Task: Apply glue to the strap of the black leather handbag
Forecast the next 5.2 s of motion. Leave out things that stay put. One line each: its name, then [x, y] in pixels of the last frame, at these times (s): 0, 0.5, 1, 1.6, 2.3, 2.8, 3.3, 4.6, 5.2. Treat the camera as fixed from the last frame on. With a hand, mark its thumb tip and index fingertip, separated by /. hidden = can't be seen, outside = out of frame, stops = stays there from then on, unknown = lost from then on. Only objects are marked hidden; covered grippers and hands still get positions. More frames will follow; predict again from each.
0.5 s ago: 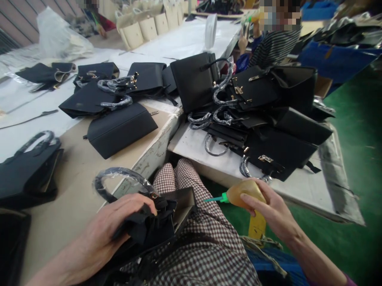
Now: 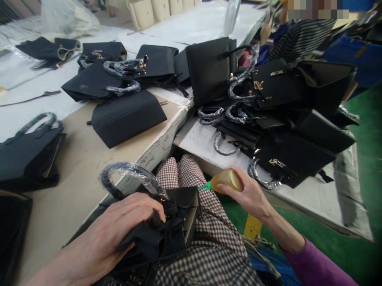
black leather handbag: [156, 228] [153, 231] [154, 231] [147, 241] [142, 252] [149, 248] hidden [145, 250] [143, 251]
amber glue bottle with green nozzle: [226, 182] [225, 185] [226, 184] [236, 193] [228, 207] [227, 208] [232, 206] [236, 243] [235, 222]
left hand: [149, 242]/[160, 229] [150, 242]/[159, 232] [153, 247]/[159, 235] [146, 266]/[156, 264] outside outside unknown
right hand: [219, 184]/[224, 171] [219, 188]/[220, 176] [219, 188]/[222, 173] [231, 190]/[232, 189] [220, 210]/[224, 194] [221, 205]/[222, 200] [227, 199]/[228, 200] [231, 241]/[222, 229] [229, 219]/[227, 206]

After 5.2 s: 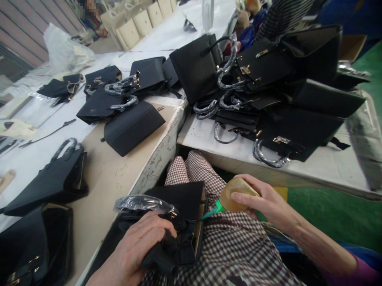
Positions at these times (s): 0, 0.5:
amber glue bottle with green nozzle: [238, 195] [240, 216]
right hand: [230, 193]/[230, 185] [235, 206]/[228, 213]

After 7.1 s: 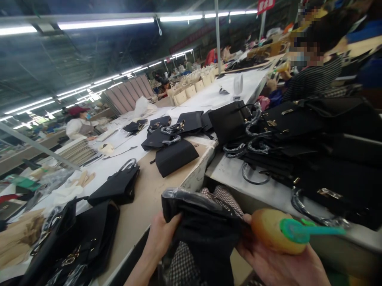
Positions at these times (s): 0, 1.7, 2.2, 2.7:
black leather handbag: [206, 234] hidden hidden [200, 225]
amber glue bottle with green nozzle: [278, 231] hidden hidden [279, 223]

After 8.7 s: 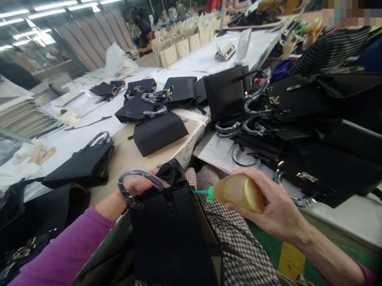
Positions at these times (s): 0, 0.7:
amber glue bottle with green nozzle: [239, 194] [249, 224]
right hand: [227, 203]/[233, 174] [236, 237]/[234, 204]

